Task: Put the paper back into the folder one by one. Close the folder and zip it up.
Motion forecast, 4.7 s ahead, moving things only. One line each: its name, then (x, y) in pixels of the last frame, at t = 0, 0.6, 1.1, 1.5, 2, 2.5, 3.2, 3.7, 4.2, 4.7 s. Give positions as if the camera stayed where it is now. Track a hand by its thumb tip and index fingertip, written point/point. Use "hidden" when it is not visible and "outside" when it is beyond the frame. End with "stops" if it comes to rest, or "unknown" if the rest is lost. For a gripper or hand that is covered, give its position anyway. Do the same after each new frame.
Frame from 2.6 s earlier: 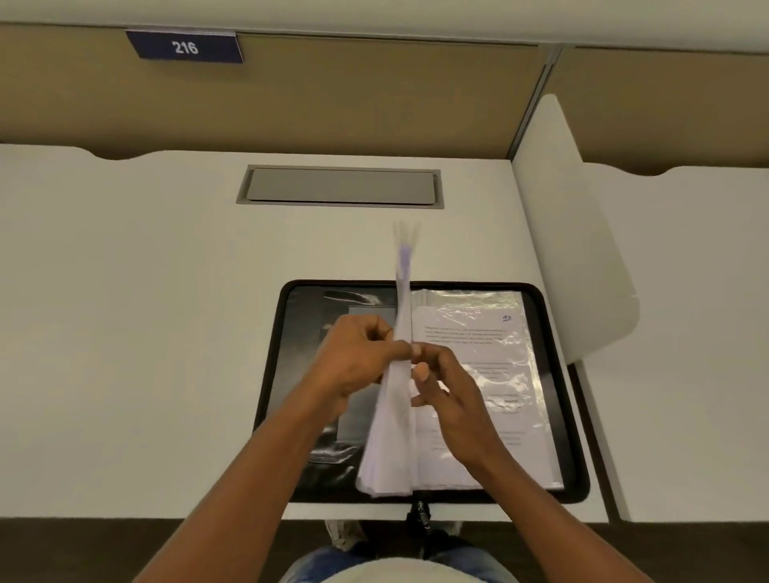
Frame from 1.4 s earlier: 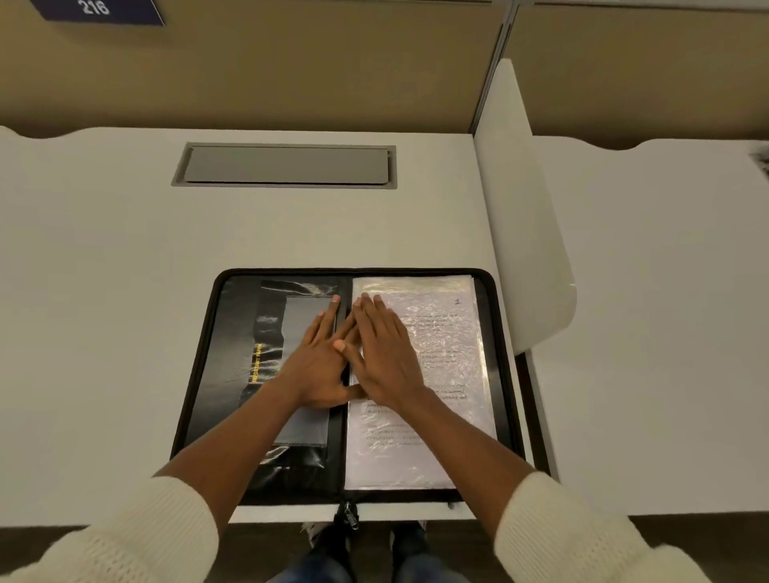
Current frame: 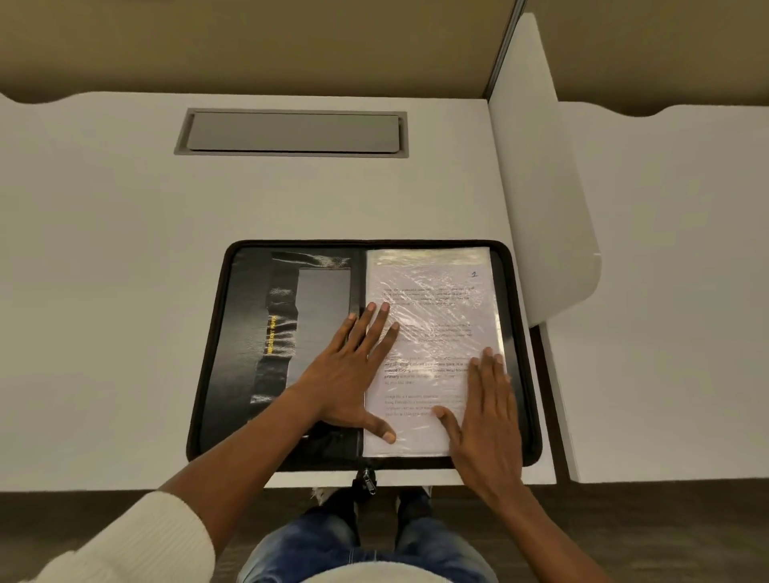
black zippered portfolio folder: (363, 352) (363, 355) (344, 345) (295, 311) (279, 302) (325, 290) (341, 302) (341, 300) (334, 303) (334, 302)
clear plastic sleeves with printed papers: (435, 350) (435, 350) (423, 342) (376, 314) (330, 304) hidden hidden hidden hidden hidden
left hand: (398, 437)/(395, 320) (268, 341)/(213, 326) (228, 289)/(201, 314) (176, 232)/(159, 194) (291, 235)/(277, 225) (275, 330)/(266, 308) (281, 371)/(272, 320) (283, 369)/(273, 322) (259, 389)/(256, 365) (240, 418)/(239, 410)
right hand: (439, 403)/(481, 358) (461, 374)/(504, 351) (439, 369)/(485, 341) (394, 349)/(438, 322) (337, 328)/(360, 295) (373, 326)/(392, 301) (400, 351)/(425, 324) (405, 347)/(428, 317) (401, 358)/(422, 331) (256, 437)/(276, 421)

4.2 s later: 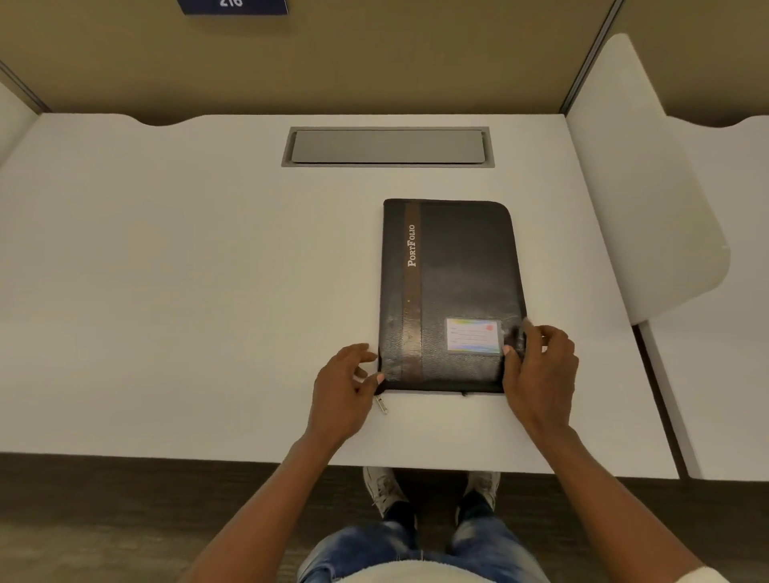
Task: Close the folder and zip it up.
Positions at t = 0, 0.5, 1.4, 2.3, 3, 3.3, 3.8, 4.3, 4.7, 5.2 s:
left hand: (381, 374)/(377, 352) (362, 401)/(362, 394) (363, 393)/(357, 392) (385, 394)/(373, 358) (416, 384)/(410, 335) (416, 384)/(410, 335) (427, 388)/(411, 338) (477, 393)/(476, 330) stops
right hand: (511, 350)/(532, 324) (382, 418)/(396, 405) (403, 394)/(408, 404) (439, 398)/(446, 408) (456, 398)/(462, 409) (468, 397)/(474, 410) (485, 398)/(491, 407) (492, 394)/(496, 403) (530, 396)/(536, 400) (544, 384)/(550, 385)

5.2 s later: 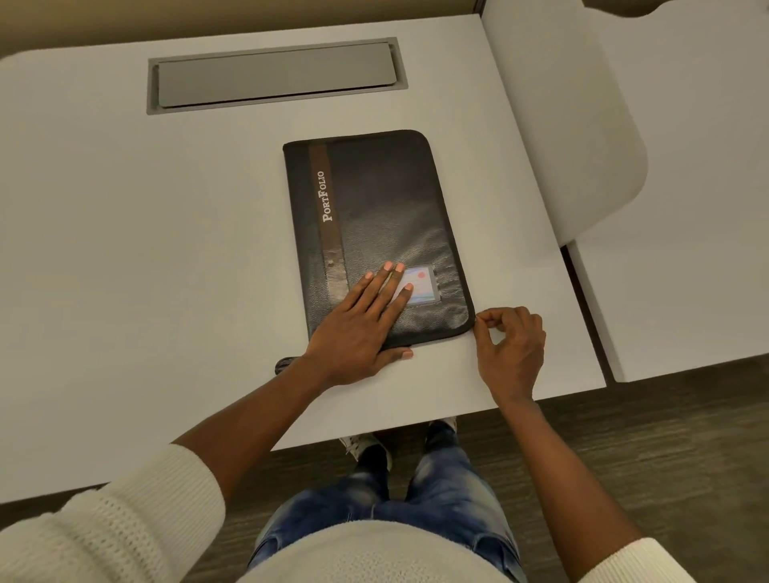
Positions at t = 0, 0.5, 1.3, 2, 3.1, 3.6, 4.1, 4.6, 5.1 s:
left hand: (414, 348)/(406, 281) (428, 342)/(409, 281) (451, 308)/(406, 245) (451, 309)/(406, 246) (452, 309)/(406, 243) (452, 307)/(405, 242) (455, 306)/(405, 242) (433, 221)/(364, 183) (431, 226)/(366, 181)
right hand: (481, 323)/(487, 323) (480, 318)/(483, 311) (478, 301)/(481, 296) (472, 276)/(476, 275) (464, 251)/(469, 249) (461, 243)/(466, 240) (456, 229)/(461, 226) (455, 227)/(460, 226) (448, 209)/(453, 207)

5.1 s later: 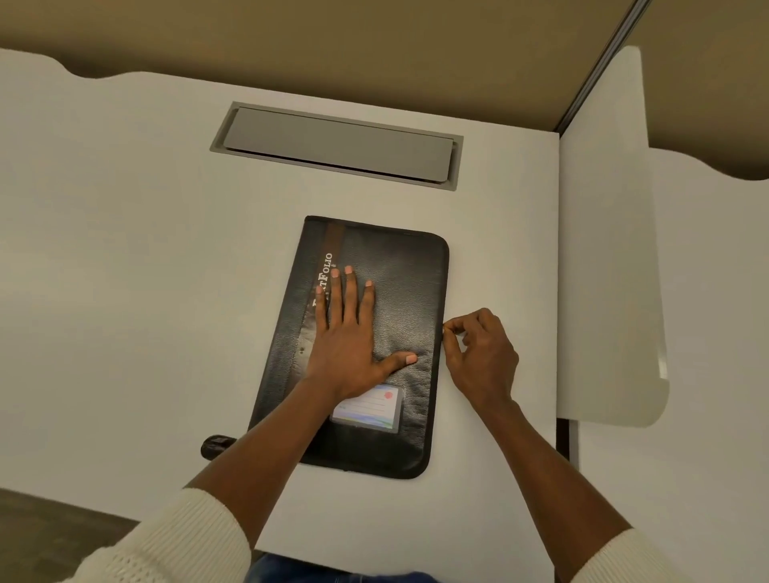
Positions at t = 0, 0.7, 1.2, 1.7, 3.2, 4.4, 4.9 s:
left hand: (415, 351)/(368, 280) (413, 353)/(366, 281) (412, 343)/(366, 279) (402, 329)/(347, 258) stops
right hand: (447, 331)/(454, 330) (449, 316)/(456, 315) (450, 322)/(456, 321) (453, 294)/(456, 294) (455, 253)/(455, 256) (426, 230)/(422, 229) (403, 226)/(403, 226)

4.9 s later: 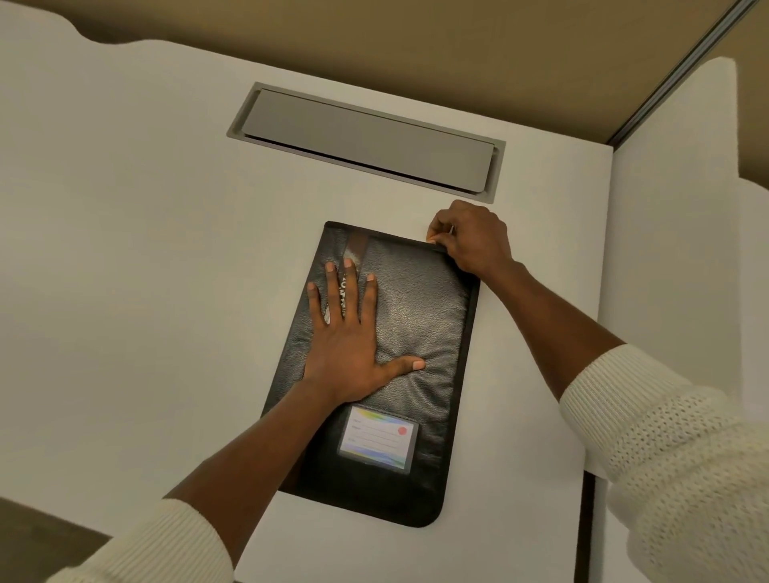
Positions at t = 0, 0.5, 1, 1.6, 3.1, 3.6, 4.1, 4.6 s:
left hand: (423, 357)/(367, 274) (423, 355)/(368, 274) (421, 354)/(367, 274) (422, 355)/(368, 275) (420, 356)/(365, 277) (392, 350)/(353, 275) (364, 375)/(327, 291) (338, 382)/(319, 303)
right hand: (432, 238)/(432, 239) (409, 234)/(409, 234) (394, 232)/(395, 231) (371, 224)/(370, 225) (364, 220)/(360, 223) (437, 336)/(458, 303) (427, 389)/(455, 355) (428, 393)/(456, 357)

